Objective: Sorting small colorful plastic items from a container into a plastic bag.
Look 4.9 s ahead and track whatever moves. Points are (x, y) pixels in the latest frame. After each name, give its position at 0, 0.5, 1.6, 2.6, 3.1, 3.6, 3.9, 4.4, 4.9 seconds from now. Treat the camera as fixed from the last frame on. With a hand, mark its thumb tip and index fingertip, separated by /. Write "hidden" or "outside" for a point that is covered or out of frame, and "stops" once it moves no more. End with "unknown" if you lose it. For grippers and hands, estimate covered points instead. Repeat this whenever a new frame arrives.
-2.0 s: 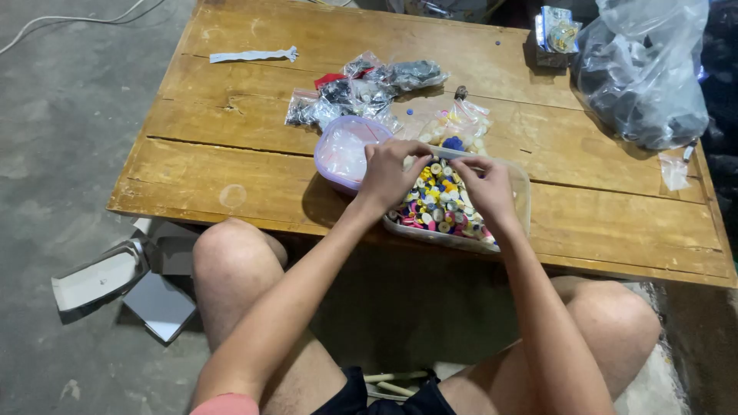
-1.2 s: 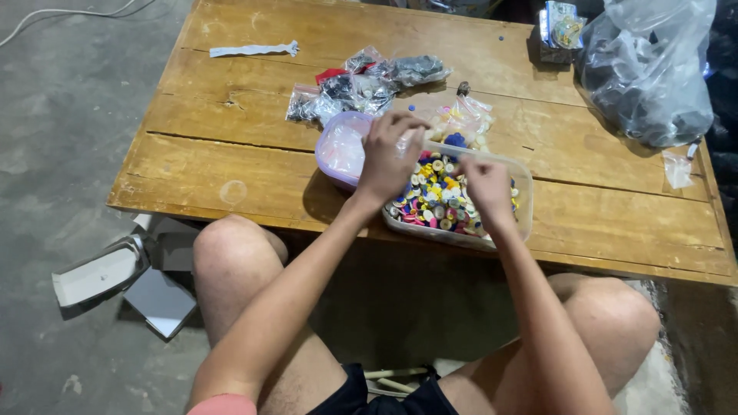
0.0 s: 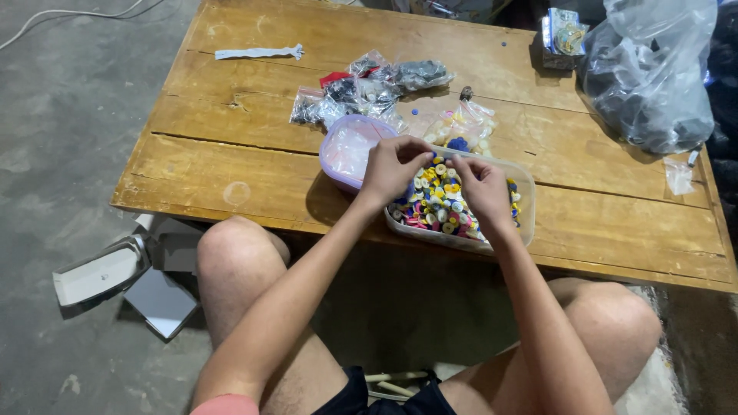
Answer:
left hand: (433, 156)/(435, 148) (452, 168)/(458, 155) (424, 148)/(424, 145) (440, 160)/(443, 153) (450, 156)/(453, 149) (434, 139)/(431, 139) (431, 144)/(429, 146) (435, 161)/(433, 159) (439, 164)/(445, 158)
right hand: (452, 154)/(445, 161) (467, 165)/(451, 164) (436, 173)/(437, 171) (446, 162)/(440, 157) (468, 161)/(443, 161) (465, 158)/(455, 165) (439, 174)/(443, 173) (445, 169)/(445, 168) (449, 164)/(440, 166)

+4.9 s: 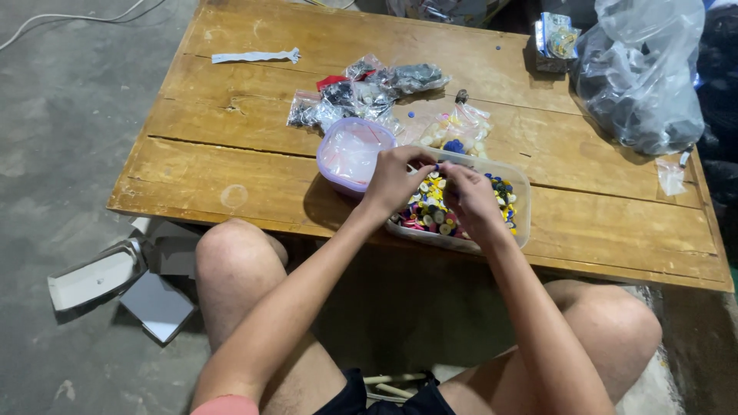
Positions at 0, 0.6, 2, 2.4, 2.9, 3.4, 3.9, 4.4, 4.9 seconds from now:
handful of blue buttons: hidden hidden hidden hidden hidden (481, 201) (488, 200) (494, 199) (500, 198)
left hand: (435, 166)/(441, 160) (443, 206)/(434, 203) (471, 230)/(466, 230) (452, 210)/(451, 203) (453, 183)/(455, 175) (458, 187)/(468, 167) (443, 223)/(449, 220) (447, 221)/(443, 211) (457, 211)/(450, 214)
right hand: (445, 166)/(436, 168) (461, 216)/(463, 224) (462, 227)/(460, 214) (465, 217)/(464, 208) (453, 181)/(453, 176) (476, 176)/(479, 183) (472, 225)/(469, 215) (479, 190)/(475, 191) (508, 177)/(491, 177)

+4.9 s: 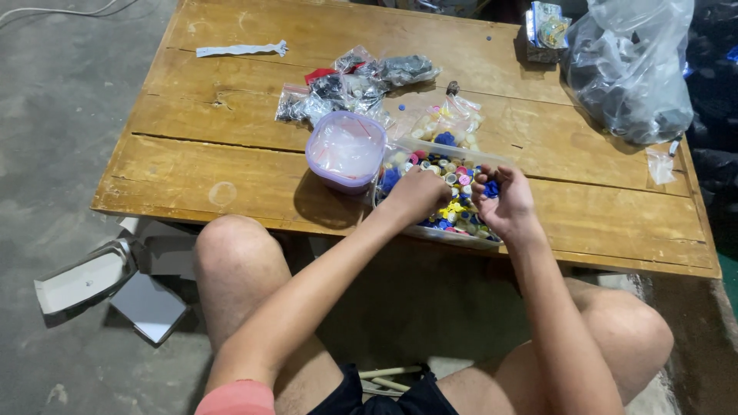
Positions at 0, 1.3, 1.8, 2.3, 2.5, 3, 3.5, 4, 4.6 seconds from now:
handful of blue buttons: (490, 189) hidden (457, 195) (448, 191) (448, 190) (449, 187) (451, 183) (453, 181) hidden
left hand: (448, 202)/(442, 206) (445, 173)/(448, 163) (443, 164)/(450, 155) (450, 174)/(455, 165) (448, 174)/(454, 163) (456, 175)/(461, 167) (448, 155)/(455, 149) (459, 157)/(466, 153) (406, 190)/(403, 186)
right hand: (498, 167)/(482, 167) (447, 169)/(444, 173) (460, 165)/(441, 172) (461, 160)/(456, 178) (459, 157)/(452, 176) (459, 158)/(446, 165) (464, 155)/(453, 166) (465, 154)/(460, 163) (416, 210)/(413, 198)

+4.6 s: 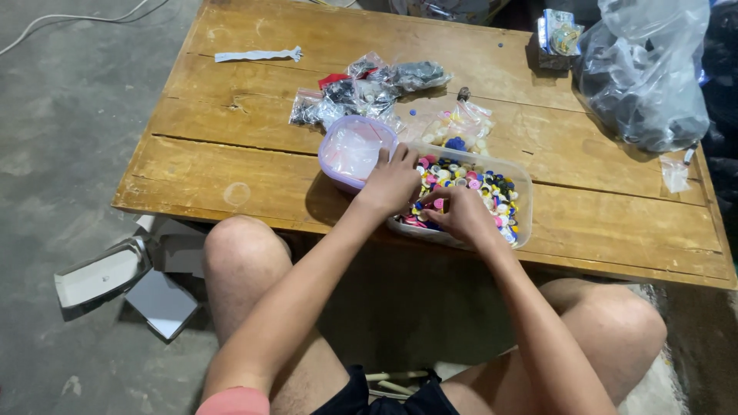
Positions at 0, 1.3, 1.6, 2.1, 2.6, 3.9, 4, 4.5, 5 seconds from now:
handful of blue buttons: hidden (452, 198) (456, 200) hidden hidden (452, 201) (457, 189) (472, 193) (470, 193)
left hand: (416, 194)/(413, 190) (445, 187)/(442, 184) (411, 189)/(410, 189) (408, 196)/(404, 193) (416, 200)/(413, 194) (462, 179)/(455, 178) (448, 166)/(445, 162) (411, 166)/(399, 135) (418, 173)/(404, 150)
right hand: (425, 213)/(423, 202) (455, 172)/(437, 176) (440, 178)/(433, 182) (442, 193)/(429, 191) (415, 213)/(417, 204) (448, 174)/(438, 173) (453, 170)/(444, 170) (466, 173)/(449, 164) (467, 164)/(448, 170)

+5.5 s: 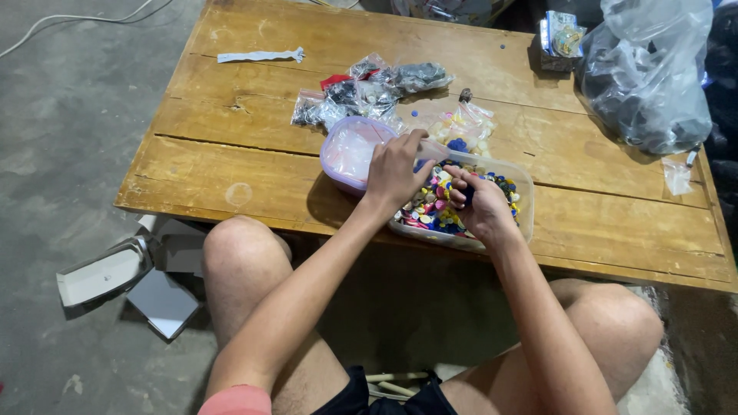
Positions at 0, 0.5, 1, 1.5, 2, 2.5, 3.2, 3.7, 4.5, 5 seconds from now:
handful of blue buttons: (467, 193) (465, 192) (462, 191) (460, 190) (480, 194) hidden hidden hidden (457, 196) (451, 202)
left hand: (433, 165)/(428, 140) (436, 160)/(421, 142) (429, 150)/(410, 134) (413, 182)/(416, 181) (430, 198)/(433, 185) (437, 190)/(432, 187) (433, 181)/(434, 177) (441, 169)/(448, 159) (459, 181)/(458, 176) (450, 193)/(449, 189)
right hand: (462, 173)/(448, 168) (455, 182)/(440, 182) (421, 189)/(423, 185) (447, 174)/(455, 179) (477, 170)/(463, 163) (455, 181)/(457, 178) (447, 185)/(449, 185) (449, 169)/(455, 185) (458, 169)/(452, 177) (464, 155)/(436, 181)

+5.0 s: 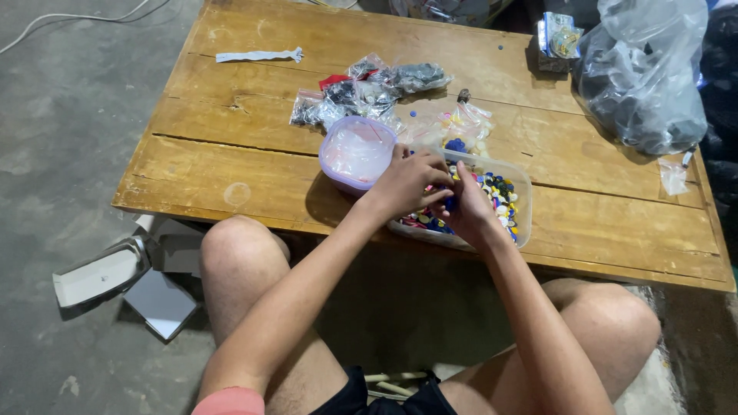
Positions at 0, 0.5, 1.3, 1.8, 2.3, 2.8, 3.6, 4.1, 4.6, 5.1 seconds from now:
handful of blue buttons: (450, 202) (447, 206) (474, 192) hidden hidden hidden hidden hidden (472, 202) (473, 192)
left hand: (449, 193)/(448, 189) (446, 196)/(447, 190) (452, 168)/(455, 159) (418, 202)/(414, 188) (434, 207)/(422, 188) (429, 198)/(442, 184) (442, 210)/(445, 197) (448, 198)/(449, 181) (456, 175)/(462, 169) (415, 139)/(409, 116)
right hand: (462, 155)/(435, 181) (455, 156)/(432, 184) (470, 162)/(471, 174) (465, 186)/(471, 191) (489, 197)/(489, 205) (466, 202)/(463, 198) (462, 202)/(460, 195) (453, 191)/(457, 188) (463, 167)/(450, 178) (467, 169)/(465, 181)

